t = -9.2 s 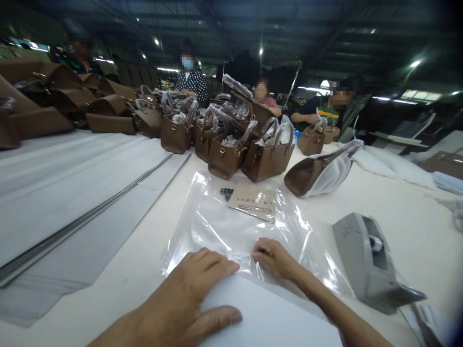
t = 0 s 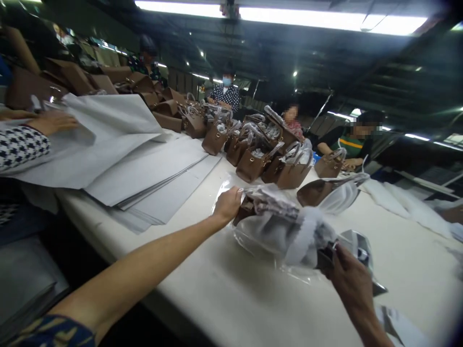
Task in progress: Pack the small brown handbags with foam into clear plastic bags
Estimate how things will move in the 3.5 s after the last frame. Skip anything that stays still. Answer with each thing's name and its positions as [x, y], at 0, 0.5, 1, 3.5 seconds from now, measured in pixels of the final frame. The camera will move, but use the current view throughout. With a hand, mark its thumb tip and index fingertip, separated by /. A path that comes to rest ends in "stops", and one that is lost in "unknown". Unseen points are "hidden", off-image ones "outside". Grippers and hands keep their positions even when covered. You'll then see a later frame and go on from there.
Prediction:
brown handbag with white foam: [282, 229] [279, 240] [275, 257] [276, 261]
clear plastic bag: [279, 236] [279, 238] [280, 242] [291, 261]

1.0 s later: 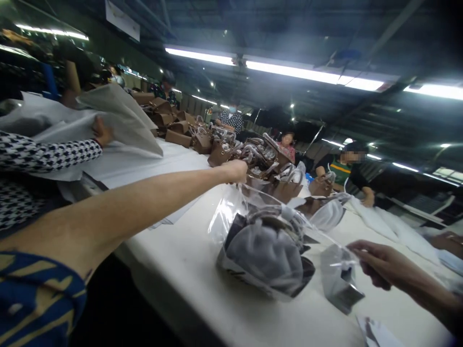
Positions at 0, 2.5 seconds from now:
clear plastic bag: [271, 241] [280, 259]
left hand: [249, 176]/[244, 178] [267, 229]/[259, 229]

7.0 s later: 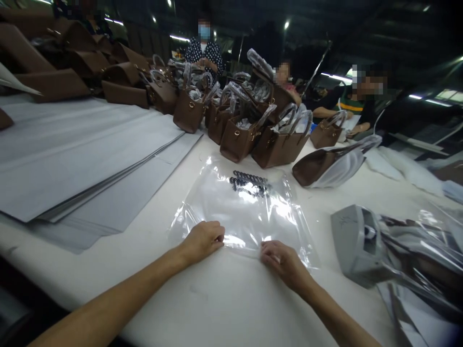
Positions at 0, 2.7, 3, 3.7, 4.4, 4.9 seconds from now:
clear plastic bag: [242, 212] hidden hidden [219, 225] [162, 212] [184, 239]
tan cardboard insert: hidden outside outside [311, 335] [199, 251] [221, 229]
right hand: [265, 255]/[264, 259] [435, 327]/outside outside [363, 316]/[347, 314] [252, 262]/[252, 263] unknown

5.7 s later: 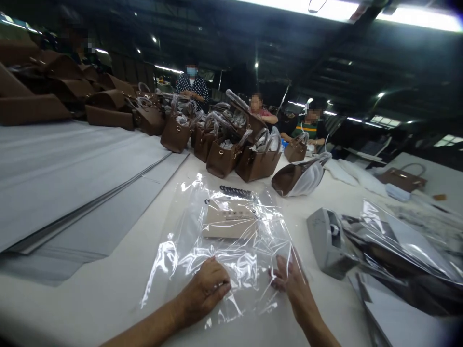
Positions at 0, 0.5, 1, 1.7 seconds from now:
clear plastic bag: [221, 253] [231, 263] [219, 240] [219, 240]
left hand: [227, 285]/[227, 292] [233, 247]/[241, 240] [242, 239]/[247, 223] [240, 241]/[248, 226]

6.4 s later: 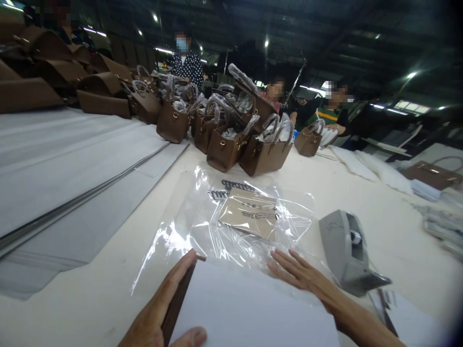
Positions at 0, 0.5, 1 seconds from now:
clear plastic bag: [231, 231] [249, 228] [245, 227]
left hand: [197, 318]/[188, 257] [204, 244]/[202, 221] [223, 209]/[228, 210]
right hand: [287, 290]/[269, 268] [274, 214]/[273, 222] [272, 242]/[275, 216]

